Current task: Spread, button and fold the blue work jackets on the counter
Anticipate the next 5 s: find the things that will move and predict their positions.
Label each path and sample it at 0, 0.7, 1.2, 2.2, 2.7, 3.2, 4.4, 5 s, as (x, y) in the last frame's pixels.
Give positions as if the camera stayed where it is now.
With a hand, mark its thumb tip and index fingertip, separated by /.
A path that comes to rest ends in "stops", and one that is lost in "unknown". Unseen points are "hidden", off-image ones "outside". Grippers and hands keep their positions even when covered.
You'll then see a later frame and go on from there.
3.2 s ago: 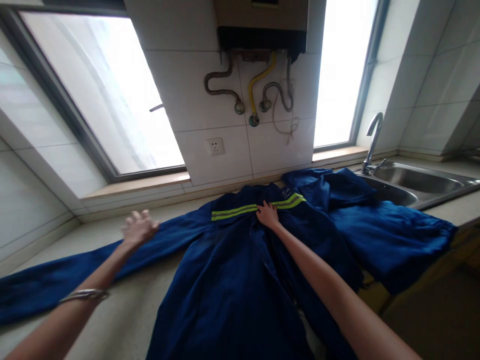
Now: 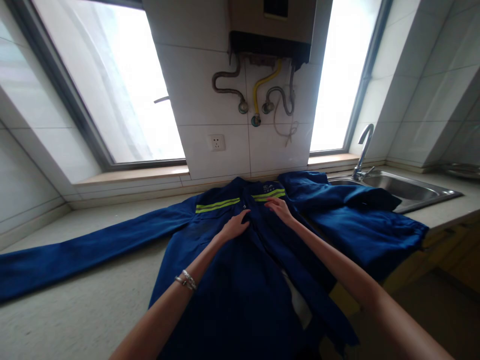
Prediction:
left hand: (249, 221)/(249, 211) (261, 220)/(258, 221) (261, 224)/(250, 212) (254, 220)/(252, 224) (250, 218)/(251, 226) (243, 241)/(242, 247) (148, 224)/(142, 224) (255, 288)/(254, 258)
right hand: (268, 203)/(264, 201) (317, 309)/(312, 289) outside/(266, 340) unknown

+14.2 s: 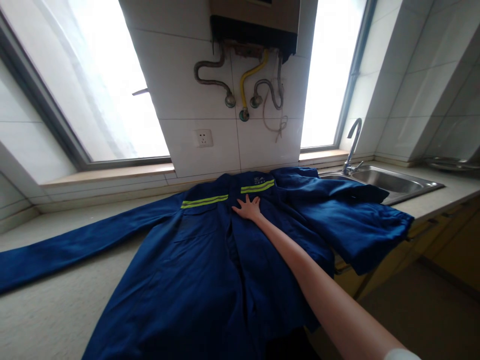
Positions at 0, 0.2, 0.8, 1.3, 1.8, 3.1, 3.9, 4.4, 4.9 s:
blue work jacket with yellow reflective stripes: (231, 256) (231, 258) (233, 260) (233, 259) (233, 264) (238, 267) stops
right hand: (233, 207)/(239, 199) (233, 207)/(239, 199) (243, 202)/(241, 201) (347, 262)/(339, 260) (328, 296)/(318, 289) (286, 348)/(275, 332) unknown

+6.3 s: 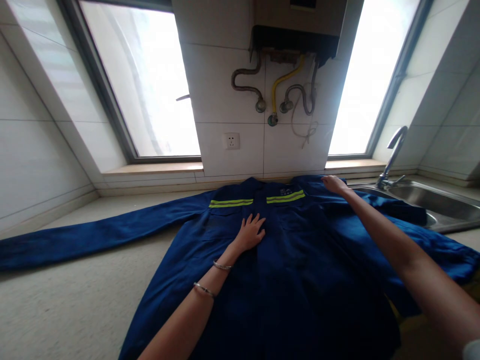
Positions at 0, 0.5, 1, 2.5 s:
right hand: (324, 182)/(321, 180) (316, 186)/(317, 186) (325, 183)/(327, 184) (270, 192)/(274, 191)

